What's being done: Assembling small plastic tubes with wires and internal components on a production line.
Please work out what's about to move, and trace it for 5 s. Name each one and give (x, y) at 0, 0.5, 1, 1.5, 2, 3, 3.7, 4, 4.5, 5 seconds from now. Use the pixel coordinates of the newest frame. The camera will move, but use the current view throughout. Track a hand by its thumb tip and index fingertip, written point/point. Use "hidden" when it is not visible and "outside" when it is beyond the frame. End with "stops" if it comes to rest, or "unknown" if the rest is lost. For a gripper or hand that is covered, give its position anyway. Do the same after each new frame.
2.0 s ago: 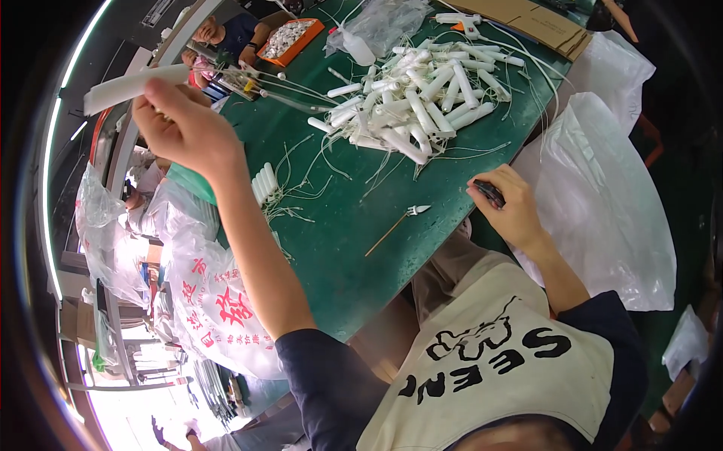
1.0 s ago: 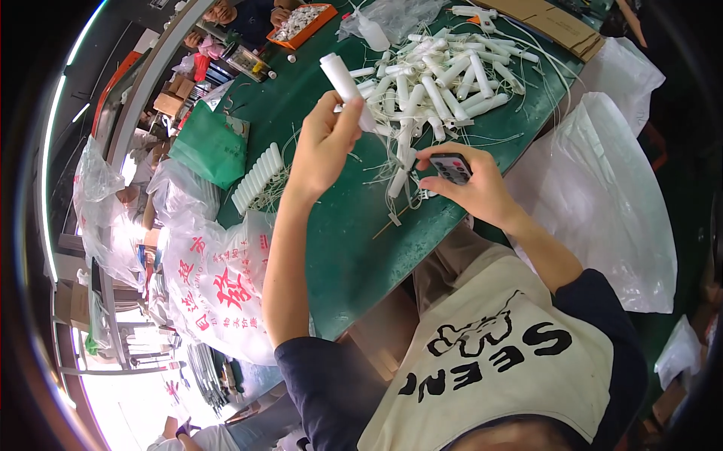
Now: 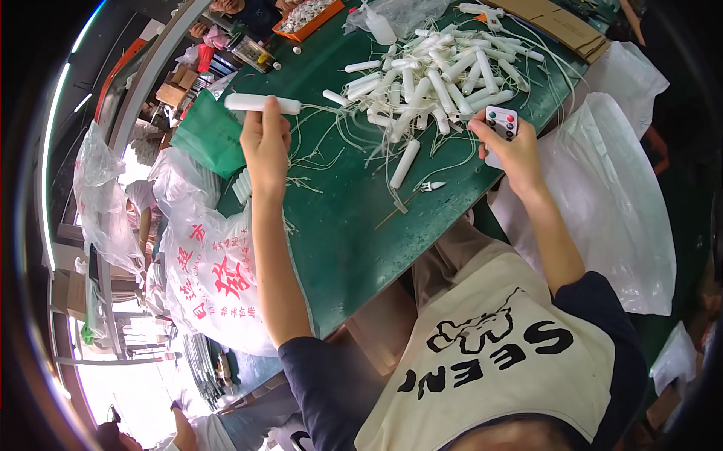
white plastic candle tube with string: (262, 104) (268, 79) (332, 74) (347, 90) (338, 86) (159, 184) (397, 201) (437, 191) (430, 216) (429, 212)
small remote control: (500, 130) (459, 147) (458, 133) (469, 137) (482, 123) (576, 102) (501, 162) (475, 204) (471, 216) (470, 213)
yellow batteries: hidden hidden (326, 117) (338, 123) (331, 121) hidden hidden (411, 228) hidden hidden
left hand: (272, 97)/(285, 106) (277, 78)/(290, 77) (356, 81)/(348, 78) (368, 102)/(360, 101) (358, 97)/(353, 90) (159, 182)/(176, 164) (413, 222)/(414, 206) (434, 213)/(425, 188) (372, 197)/(368, 154) (378, 191)/(394, 145)
right hand: (472, 124)/(473, 124) (429, 156)/(429, 138) (423, 147)/(425, 136) (442, 131)/(440, 135) (450, 121)/(456, 122) (555, 82)/(561, 66) (480, 173)/(470, 159) (448, 236)/(443, 207) (450, 243)/(451, 220) (449, 237)/(451, 211)

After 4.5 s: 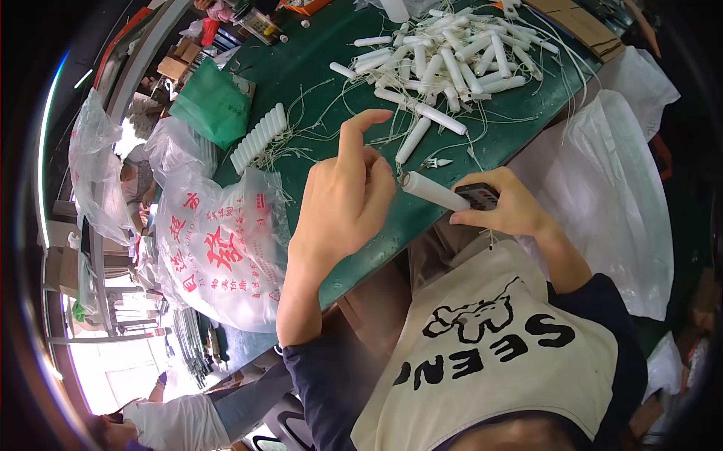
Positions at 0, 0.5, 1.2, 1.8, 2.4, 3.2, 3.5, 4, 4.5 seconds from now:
white plastic candle tube with string: (435, 193) (435, 189) (430, 192) (461, 172) (466, 174) (458, 177) (441, 193) (446, 208) (427, 218)
small remote control: (478, 196) (476, 193) (470, 197) (491, 187) (498, 189) (492, 192) (476, 201) (479, 208) (501, 183)
thin wooden stick with white flame tip: (427, 165) (427, 165) (427, 165) (427, 165) (424, 170) (364, 152) (410, 192) (419, 215) (407, 217)
left hand: (380, 166)/(378, 121) (386, 161)/(406, 114) (390, 150)/(403, 108) (409, 174)/(404, 168) (407, 178)/(401, 174) (367, 143)/(377, 148) (400, 188)/(410, 189) (425, 196)/(443, 195) (408, 208)/(426, 208)
right hand: (455, 222)/(456, 199) (454, 216)/(457, 190) (447, 217)/(451, 194) (465, 203)/(466, 182) (474, 203)/(476, 181) (467, 208)/(468, 188) (453, 218)/(454, 195) (458, 228)/(456, 203) (491, 171)/(483, 162)

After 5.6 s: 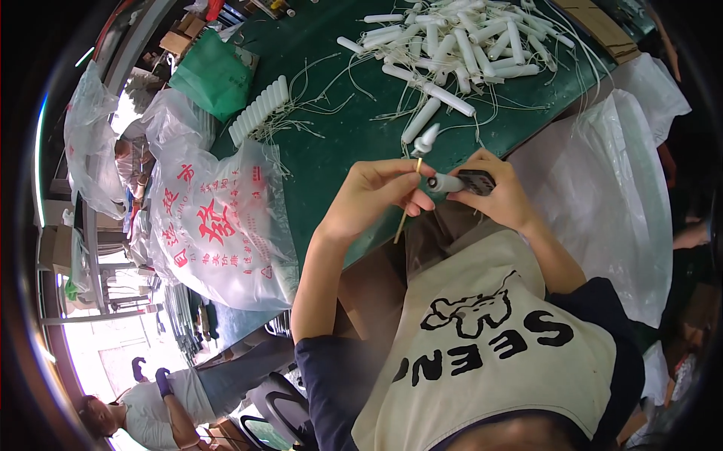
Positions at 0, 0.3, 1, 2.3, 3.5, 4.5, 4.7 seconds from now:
white plastic candle tube with string: (446, 184) (463, 183) (460, 176) (438, 148) (282, 85) (291, 81) (291, 81)
small remote control: (477, 182) (496, 184) (500, 178) (476, 158) (492, 148) (507, 159) (509, 157)
thin wooden stick with white flame tip: (413, 184) (382, 152) (359, 160) (352, 167) stops
yellow batteries: hidden hidden hidden (396, 162) hidden (377, 35) (377, 41)
left hand: (414, 174)/(429, 171) (376, 157)/(378, 156) (353, 164)/(348, 155) (410, 148)/(421, 152) (294, 82)/(273, 90) (383, 35)/(385, 31) (379, 45)/(385, 38)
right hand: (455, 203)/(453, 175) (469, 192)/(472, 170) (476, 178)/(475, 158) (453, 160)/(452, 137) (470, 147)/(470, 137) (487, 159)/(488, 150) (491, 156)/(490, 148)

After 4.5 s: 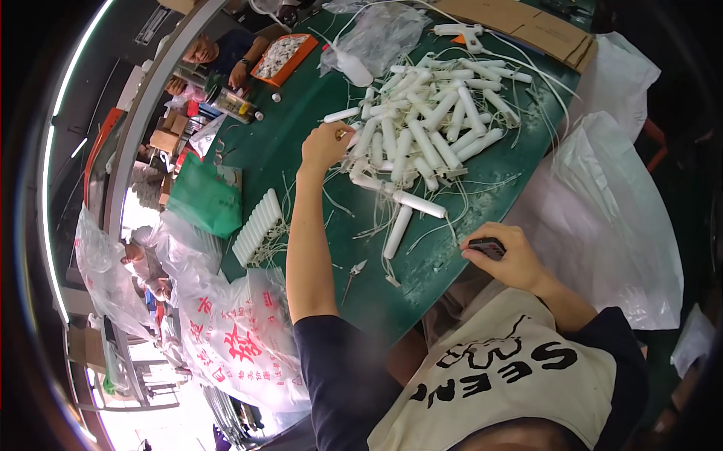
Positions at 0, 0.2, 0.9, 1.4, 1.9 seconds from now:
small remote control: (487, 247) (489, 243) (482, 255) (485, 273) (581, 327)
yellow batteries: (341, 134) (343, 140) (242, 124) (316, 191) (391, 258)
white plastic candle tube with string: (352, 135) (352, 137) (279, 97) (441, 272) (642, 303)
left hand: (346, 134)/(347, 127) (346, 144)/(350, 133) (273, 99)/(275, 93) (423, 234)/(451, 251) (378, 255)/(384, 223)
right hand: (467, 253)/(467, 243) (471, 249)/(470, 239) (464, 259)/(464, 251) (456, 285)/(449, 288) (651, 348)/(650, 284)

